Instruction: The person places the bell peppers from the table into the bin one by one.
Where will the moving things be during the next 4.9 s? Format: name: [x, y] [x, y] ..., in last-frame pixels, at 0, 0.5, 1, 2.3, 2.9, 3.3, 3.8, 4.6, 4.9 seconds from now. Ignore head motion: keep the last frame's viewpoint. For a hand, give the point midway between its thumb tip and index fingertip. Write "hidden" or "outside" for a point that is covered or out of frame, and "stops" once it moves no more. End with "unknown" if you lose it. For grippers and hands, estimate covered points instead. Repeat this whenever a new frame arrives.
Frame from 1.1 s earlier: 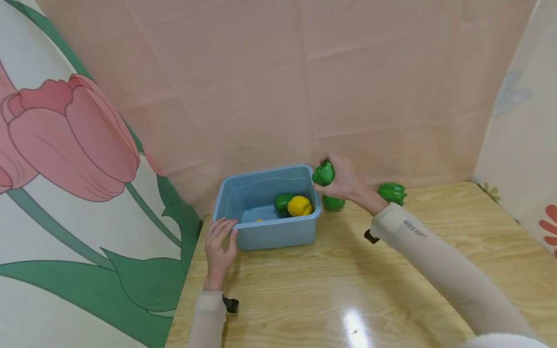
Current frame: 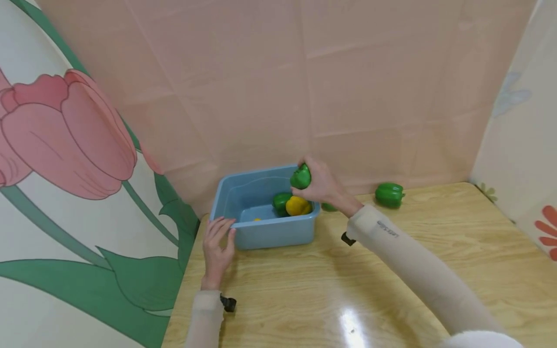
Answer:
green bell pepper: [301, 178] [294, 178] [288, 180] [271, 186] [268, 187] [267, 188] [265, 190] [272, 216] [272, 216]
right hand: [306, 179] [299, 180] [292, 181] [272, 187] stops

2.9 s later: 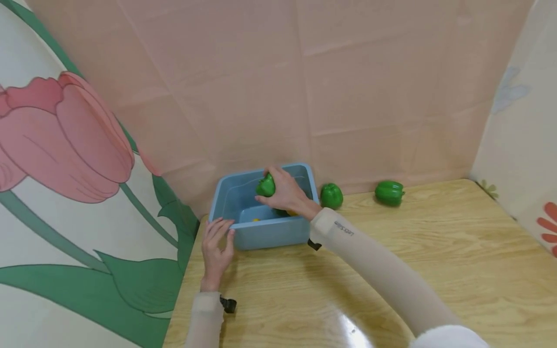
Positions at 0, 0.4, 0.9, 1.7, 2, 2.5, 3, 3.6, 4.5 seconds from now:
green bell pepper: [266, 188] [265, 189] [264, 190] [272, 217] stops
right hand: [269, 187] [269, 189] [268, 190] [268, 187] [270, 186] [279, 182] [285, 182] [296, 180] [316, 174]

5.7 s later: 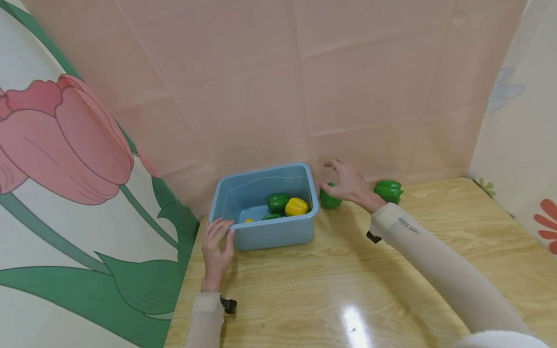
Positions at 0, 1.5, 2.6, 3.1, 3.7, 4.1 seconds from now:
right hand: [332, 175] [332, 184] [335, 191] [333, 193] [334, 195] [334, 197]

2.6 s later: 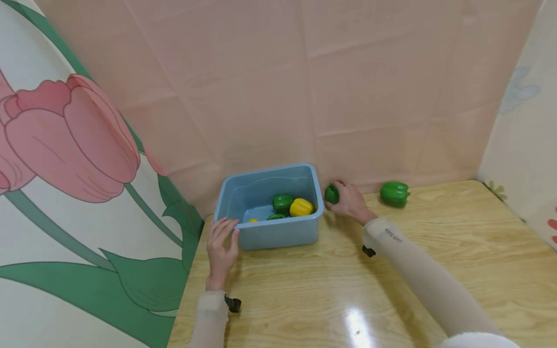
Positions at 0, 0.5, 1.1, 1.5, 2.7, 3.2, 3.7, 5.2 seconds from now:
green bell pepper: [332, 195] [332, 196] [333, 198] [333, 198] [336, 196] [338, 189] [338, 185] [338, 173]
right hand: [340, 192] [338, 194] [339, 197] [339, 198] [342, 199] [343, 191] [343, 187] [342, 174]

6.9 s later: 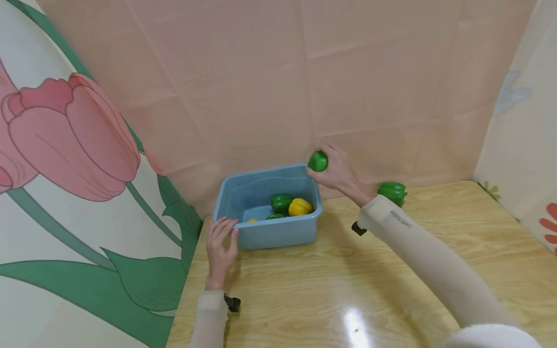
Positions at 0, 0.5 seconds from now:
right hand: [321, 163] [310, 164]

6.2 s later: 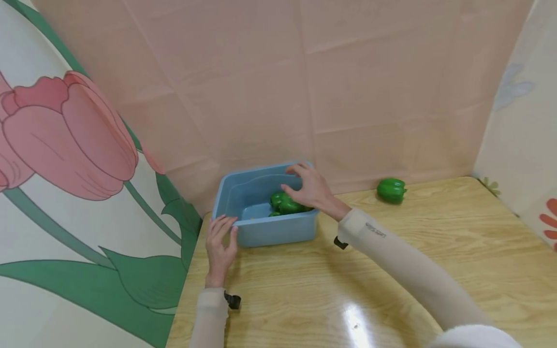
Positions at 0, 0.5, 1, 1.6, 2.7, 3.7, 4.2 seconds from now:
right hand: [293, 180] [306, 177] [316, 178] [327, 174] [347, 179] [365, 178] [371, 177]

